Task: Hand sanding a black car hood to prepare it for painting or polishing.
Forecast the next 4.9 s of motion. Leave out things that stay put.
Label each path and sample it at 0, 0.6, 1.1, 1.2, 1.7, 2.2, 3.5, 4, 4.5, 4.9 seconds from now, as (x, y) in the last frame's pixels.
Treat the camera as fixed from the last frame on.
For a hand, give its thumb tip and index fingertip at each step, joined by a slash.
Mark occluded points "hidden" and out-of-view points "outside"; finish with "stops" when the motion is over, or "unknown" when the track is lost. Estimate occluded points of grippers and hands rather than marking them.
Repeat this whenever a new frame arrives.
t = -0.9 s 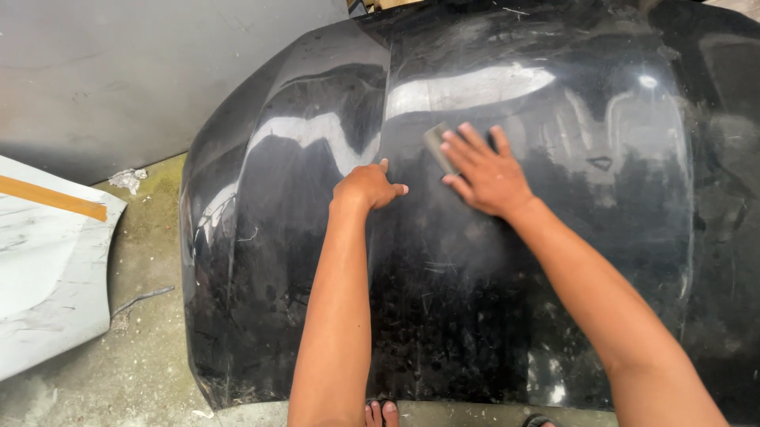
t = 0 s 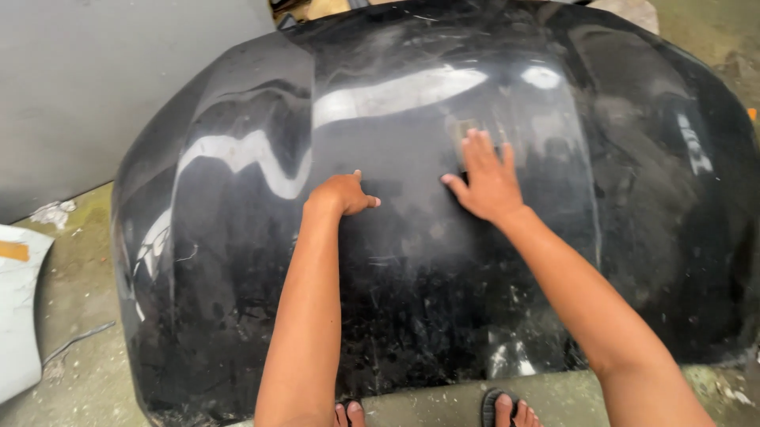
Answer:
gray sanding block: (470, 142) (564, 128) (425, 178) (426, 179) (466, 139) (376, 199) (442, 123) (444, 122) (480, 148) (498, 179)
left hand: (375, 202)/(352, 175) (434, 230)/(424, 196) (438, 236)/(424, 207) (431, 225)/(421, 199) (352, 209)/(333, 175) (338, 226)/(316, 173) (362, 221)/(328, 179) (361, 223)/(329, 182) (357, 232)/(335, 191) (358, 249)/(337, 214)
right hand: (448, 177)/(467, 142) (546, 142)/(564, 126) (427, 213)/(422, 180) (432, 206)/(427, 178) (450, 172)/(465, 139) (389, 223)/(375, 194) (427, 151)/(443, 120) (437, 148)/(444, 120) (468, 176)/(479, 147) (485, 206)/(497, 177)

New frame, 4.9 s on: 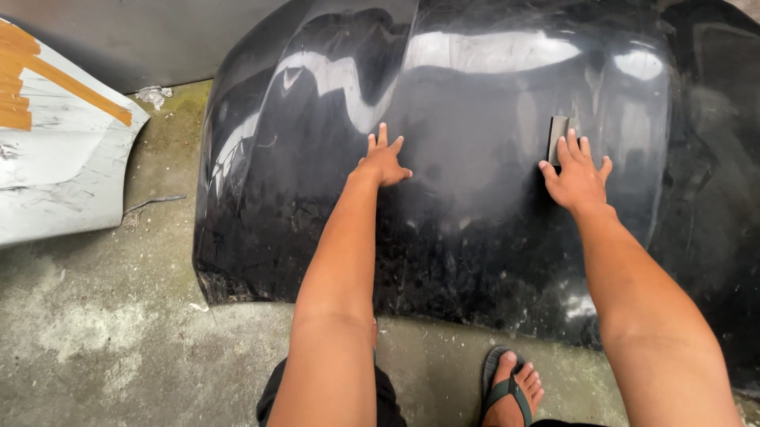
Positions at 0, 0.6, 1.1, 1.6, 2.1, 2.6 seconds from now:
gray sanding block: (562, 140) (546, 158) (497, 159) (556, 168) (437, 211) (482, 167)
left hand: (410, 175)/(398, 142) (386, 182)/(383, 172) (410, 190)/(409, 178) (401, 186)/(396, 167) (402, 190)/(398, 172) (392, 192)/(392, 173)
right hand: (542, 163)/(562, 140) (531, 183)/(549, 153) (475, 201)/(497, 160) (528, 194)/(558, 166) (451, 257)/(439, 215) (474, 200)/(484, 167)

